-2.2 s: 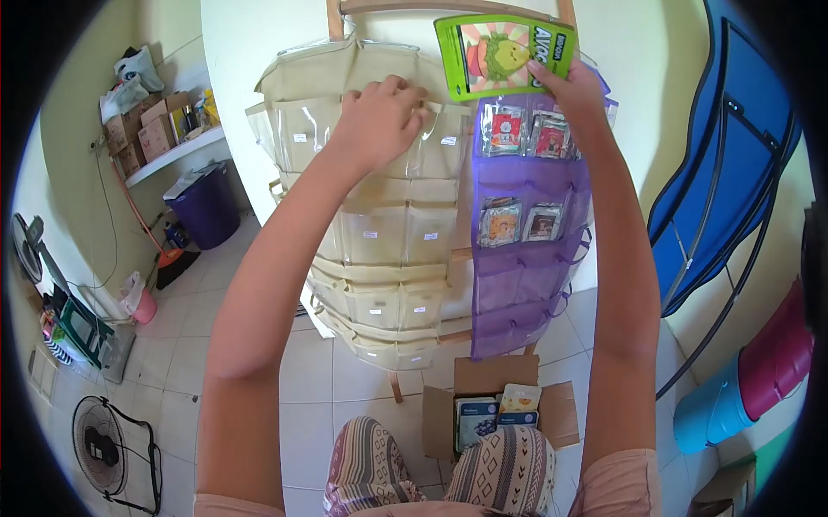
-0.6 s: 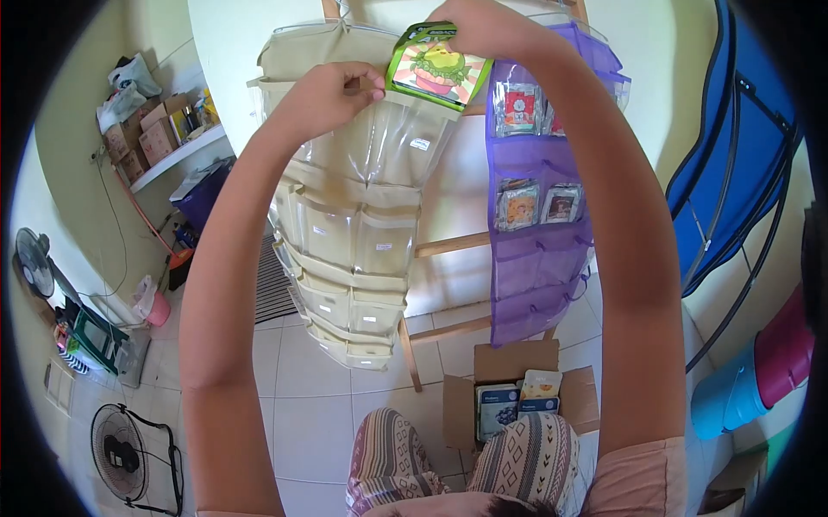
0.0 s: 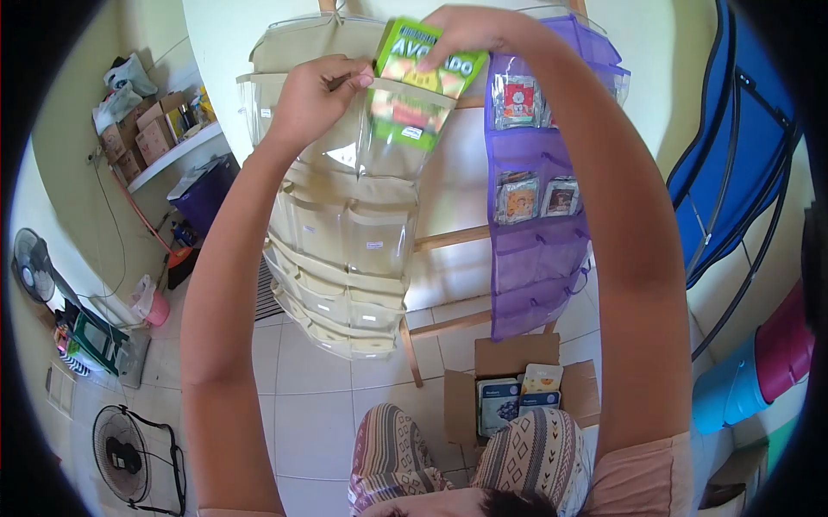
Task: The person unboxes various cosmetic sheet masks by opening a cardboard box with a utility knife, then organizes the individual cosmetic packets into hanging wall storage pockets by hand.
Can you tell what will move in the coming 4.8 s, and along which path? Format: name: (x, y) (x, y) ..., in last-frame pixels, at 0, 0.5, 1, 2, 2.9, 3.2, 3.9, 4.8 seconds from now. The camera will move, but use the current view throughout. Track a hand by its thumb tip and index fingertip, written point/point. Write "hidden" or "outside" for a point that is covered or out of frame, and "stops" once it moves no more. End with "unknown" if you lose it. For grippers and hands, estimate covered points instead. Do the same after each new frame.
green avocado sheet mask packets: (419, 85) (425, 102) (454, 95) hidden hidden hidden hidden (480, 83)
blueberry mask packets with dark blue tops: (538, 405) (538, 405) (538, 405) (538, 405) (515, 421) (515, 422) (517, 389) (467, 358)
beige hanging pocket organizer: (347, 194) (359, 189) (382, 237) stops
left hand: (364, 81)/(366, 73) (378, 81)/(380, 71) (401, 183)/(393, 142) (464, 311)/(466, 289) (501, 424)/(506, 413) (500, 412)/(500, 408) (497, 402)/(495, 396) (423, 367)/(429, 358)
right hand: (424, 72)/(415, 64) (422, 67)/(411, 61) (451, 53)/(431, 45) (546, 234)/(547, 215) (532, 427)/(531, 424) (535, 421)/(533, 416) (536, 386)/(537, 387) (499, 325)/(488, 310)

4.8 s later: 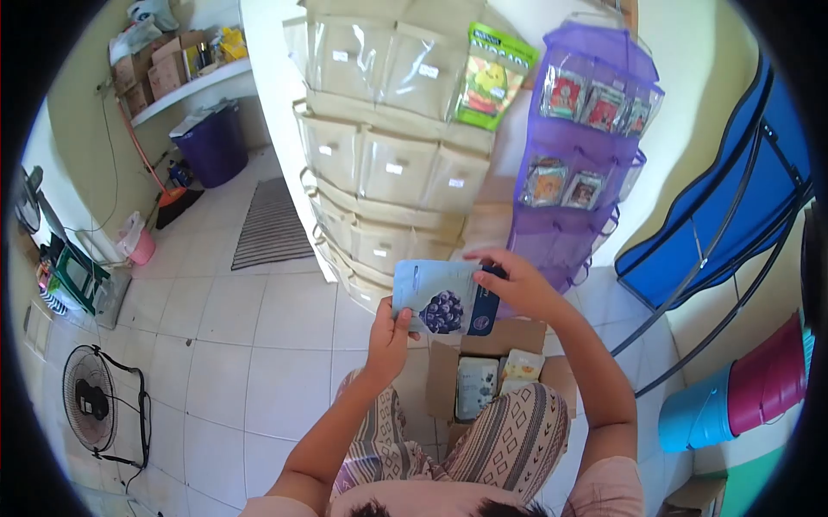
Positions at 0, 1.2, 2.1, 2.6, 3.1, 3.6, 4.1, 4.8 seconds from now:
blueberry mask packets with dark blue tops: (446, 297) (458, 299) (496, 127) (480, 140) (474, 144) (453, 165) (449, 172) (492, 179)
beige hanging pocket organizer: (391, 149) (391, 149) (391, 149) (393, 144) (386, 146) (389, 145) (394, 147) (428, 152)
left hand: (405, 307)/(410, 301) (426, 279)/(418, 256) (437, 159)/(447, 144) (432, 156)/(431, 137) (428, 159)/(431, 144) (426, 166)/(427, 151) (429, 174)/(429, 163) (486, 165)/(485, 153)
right hand: (477, 276)/(469, 264) (462, 279)/(454, 265) (513, 124)/(498, 104) (487, 128)/(474, 108) (474, 126)/(470, 111) (452, 144)/(440, 123) (453, 144)/(455, 138) (501, 143)/(503, 138)

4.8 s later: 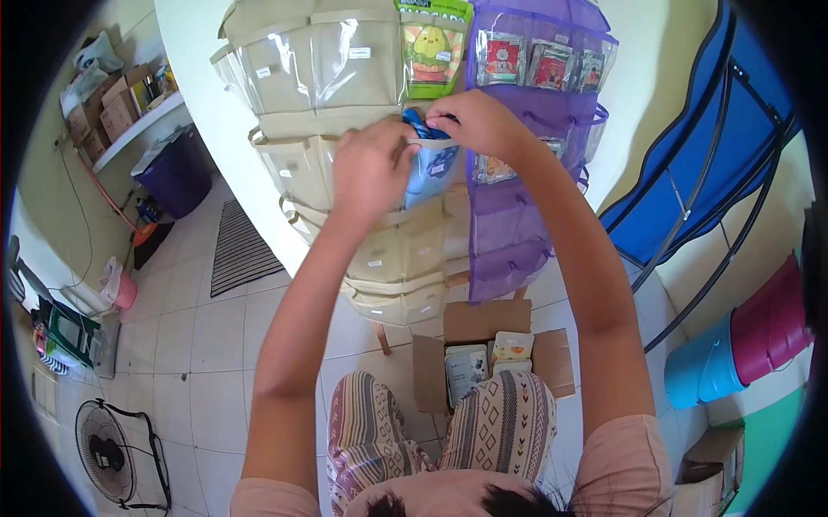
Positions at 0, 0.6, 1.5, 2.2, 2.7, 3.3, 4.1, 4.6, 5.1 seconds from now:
blueberry mask packets with dark blue tops: (431, 163) (395, 170) stops
yellow floral sheet mask packets: (512, 353) (512, 353) (512, 353) (512, 353) (512, 353) (510, 370) (507, 376) (506, 363) (484, 347)
beige hanging pocket organizer: (352, 149) (334, 143) (394, 142) (364, 171) (347, 209) stops
left hand: (416, 150)/(412, 137) (244, 184)/(221, 179) (299, 188)/(284, 200) (276, 191)/(264, 185) (375, 275)/(376, 246) (440, 378)/(453, 358) (459, 400)/(470, 390) (484, 392)/(483, 369) (460, 362)/(460, 354)
right hand: (431, 122)/(433, 117) (437, 182)/(459, 153) (512, 147)/(516, 133) (468, 162)/(495, 153) (509, 348)/(509, 335) (510, 373)/(510, 362) (509, 383)/(506, 368) (511, 382)/(511, 365) (491, 361)/(483, 359)

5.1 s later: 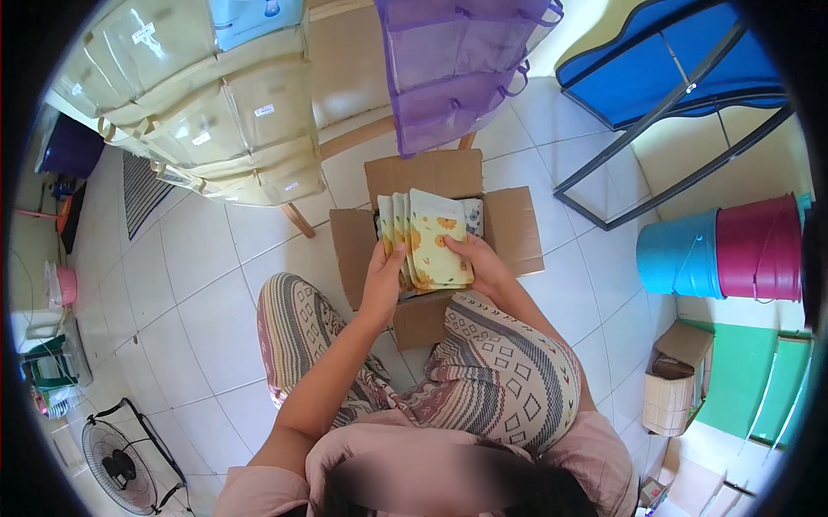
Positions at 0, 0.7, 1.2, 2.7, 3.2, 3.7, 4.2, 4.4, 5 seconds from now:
yellow floral sheet mask packets: (430, 240) (402, 248) (208, 57) hidden hidden hidden hidden hidden hidden
pale blue Implora sheet mask packets: (409, 249) (409, 249) (409, 249) (409, 249) (409, 249) (409, 249) (394, 262) (401, 268) (440, 246)
beige hanging pocket organizer: (194, 84) (194, 84) (194, 84) (150, 26) (162, 28) (182, 102) stops
left hand: (401, 245)/(401, 231) (390, 254)/(383, 245) (195, 159)/(195, 128) unknown
right hand: (444, 238)/(433, 233) (419, 255)/(420, 229) (346, 68)/(343, 39) unknown

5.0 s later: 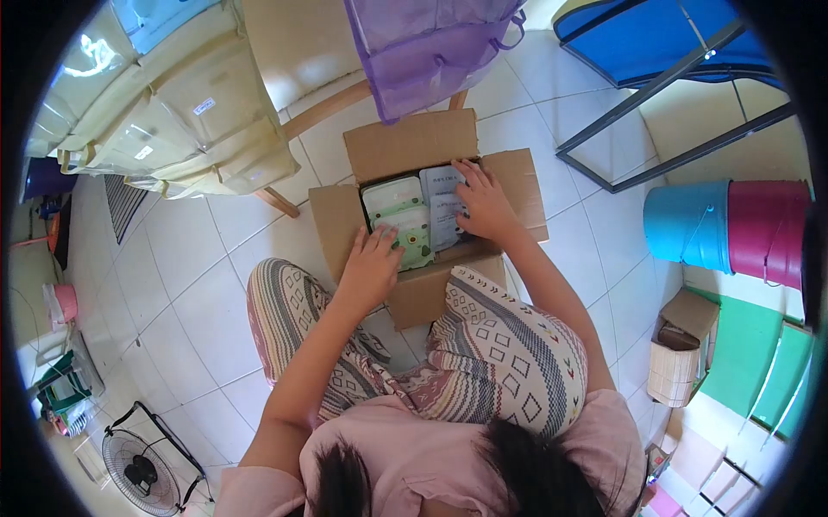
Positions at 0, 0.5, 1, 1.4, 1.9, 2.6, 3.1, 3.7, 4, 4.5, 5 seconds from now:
pale blue Implora sheet mask packets: (449, 208) (449, 213) (451, 220) (448, 220) (455, 247) (403, 223) (333, 187) hidden hidden hidden hidden
beige hanging pocket organizer: (149, 90) (149, 90) (149, 90) (149, 90) (149, 90) (149, 90) (149, 90) (149, 90) (124, 24) (103, 40) (112, 35)
left hand: (393, 269)/(399, 248) (396, 263)/(398, 238) (395, 262)/(396, 243) (398, 262)/(396, 243) (396, 263)/(396, 241) (406, 239)/(389, 220) (363, 210)/(310, 165) unknown
right hand: (461, 213)/(461, 193) (462, 219)/(446, 184) (466, 222)/(453, 192) (465, 227)/(459, 205) (475, 258)/(466, 239) (428, 181)/(439, 148) (363, 189)/(360, 153) unknown

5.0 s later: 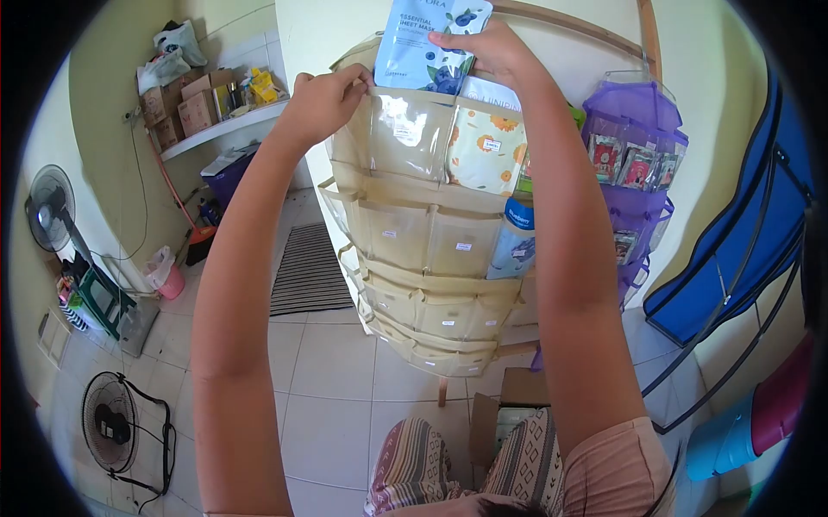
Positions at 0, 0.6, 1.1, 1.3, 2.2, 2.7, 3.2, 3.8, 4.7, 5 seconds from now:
pale blue Implora sheet mask packets: (428, 41) (426, 40) (414, 43) (405, 52) (425, 41) (418, 43) (425, 55) (414, 71) (412, 79) (409, 88)
beige hanging pocket organizer: (420, 211) (417, 207) (417, 207) (412, 204) (424, 209) (437, 208) stops
left hand: (359, 90)/(362, 88) (371, 90)/(367, 89) (370, 89)/(367, 84) (369, 91)/(365, 87) (384, 95)/(383, 87) (375, 89)/(374, 86) (378, 87)/(377, 88) (377, 85)/(379, 67) (354, 88)/(366, 64) (358, 91)/(365, 79)
right hand: (428, 40)/(434, 30) (427, 39)/(435, 26) (408, 44)/(423, 31) (411, 33)/(436, 31) (442, 52)/(453, 58) (435, 59)/(459, 58) (447, 13)/outside (416, 18)/(413, 14) (390, 25)/(394, 22) (374, 49)/(392, 42)

